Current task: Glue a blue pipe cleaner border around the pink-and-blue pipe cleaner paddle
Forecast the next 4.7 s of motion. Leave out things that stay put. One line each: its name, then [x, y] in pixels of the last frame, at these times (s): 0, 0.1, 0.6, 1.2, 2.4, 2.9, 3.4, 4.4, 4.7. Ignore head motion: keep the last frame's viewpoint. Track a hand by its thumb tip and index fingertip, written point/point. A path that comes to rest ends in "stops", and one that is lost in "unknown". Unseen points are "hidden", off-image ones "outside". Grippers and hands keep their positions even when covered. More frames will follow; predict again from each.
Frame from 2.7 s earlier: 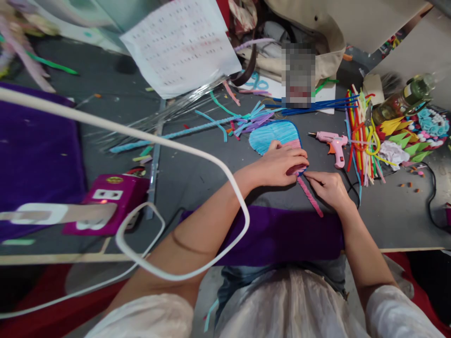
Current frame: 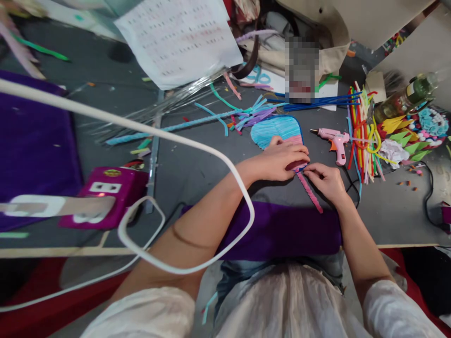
right hand: [306, 172]/[301, 173] [305, 173]/[299, 173] [307, 173]/[299, 172] [342, 159]/[342, 159] [311, 174]/[305, 172] [307, 176]/[304, 169] [303, 178]/[296, 175] [302, 181]/[296, 174] [301, 181]/[295, 175]

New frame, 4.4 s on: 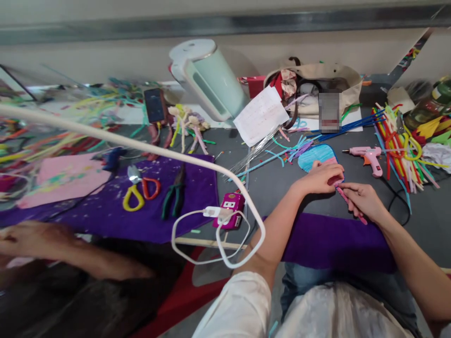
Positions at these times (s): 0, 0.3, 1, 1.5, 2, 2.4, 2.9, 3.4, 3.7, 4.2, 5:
pink hot glue gun: [369, 155] [369, 155] [369, 155] [369, 155] [368, 153] [401, 148] [423, 164] [386, 174] [375, 175] [368, 174] [365, 175]
left hand: [336, 186]/[341, 183] [338, 185]/[342, 182] [338, 185]/[342, 182] [333, 185]/[341, 180] [332, 185]/[340, 182] [333, 185]/[343, 176] [333, 183]/[342, 174] [332, 183]/[342, 173] stops
right hand: [341, 191]/[336, 187] [341, 191]/[336, 187] [341, 190]/[335, 186] [389, 169]/[387, 168] [369, 165]/[374, 159] [389, 166]/[399, 160] [403, 182]/[410, 187] [376, 187]/[373, 186] [369, 186]/[366, 186] [366, 184]/[361, 185] [364, 185]/[358, 183]

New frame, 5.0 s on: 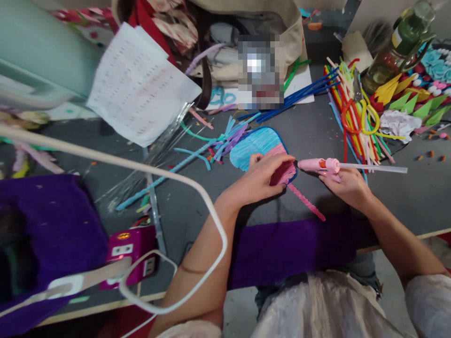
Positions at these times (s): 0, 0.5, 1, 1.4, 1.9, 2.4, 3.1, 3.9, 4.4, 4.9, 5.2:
pink hot glue gun: [322, 166] [322, 166] [323, 168] [324, 169] [324, 170] [324, 173] [322, 177] [323, 177] [325, 175] [326, 174] [327, 172]
right hand: [322, 176]/[317, 173] [323, 177]/[317, 170] [324, 178]/[318, 169] [325, 179]/[318, 170] [326, 179]/[319, 173] [327, 181]/[319, 176] [324, 185]/[319, 182] [326, 185]/[317, 180] [327, 184]/[320, 180] [327, 183]/[322, 178] [329, 181]/[322, 177]

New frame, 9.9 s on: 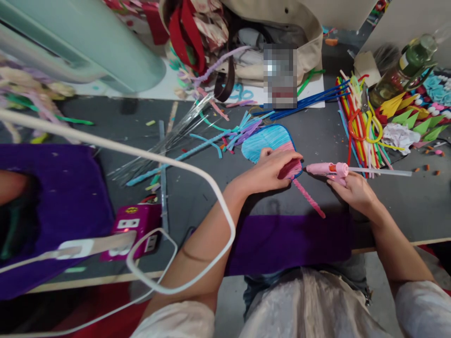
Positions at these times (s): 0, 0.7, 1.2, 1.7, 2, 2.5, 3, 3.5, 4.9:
pink hot glue gun: [331, 170] [333, 170] [350, 156] [352, 151] [348, 156] stops
right hand: [330, 180]/[326, 178] [331, 181]/[328, 182] [344, 171]/[354, 170] [350, 159]/[352, 153] [348, 170]/[351, 157] [312, 182]/[302, 178] [309, 181]/[300, 175] [311, 179]/[302, 174] [312, 181]/[322, 190]

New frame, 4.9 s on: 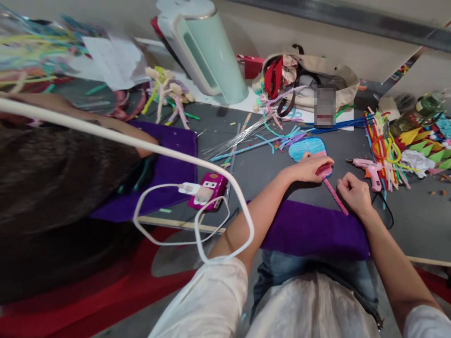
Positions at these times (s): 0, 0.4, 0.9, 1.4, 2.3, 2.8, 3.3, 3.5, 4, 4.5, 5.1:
right hand: [338, 181]/[345, 190] [335, 182]/[328, 180] [334, 184]/[324, 179] [335, 184]/[325, 179] [337, 182]/[328, 176] [337, 178]/[335, 165] [332, 180]/[335, 162] [331, 179]/[335, 163] [331, 180]/[334, 162] [335, 177]/[334, 173] [326, 188]/[321, 180]

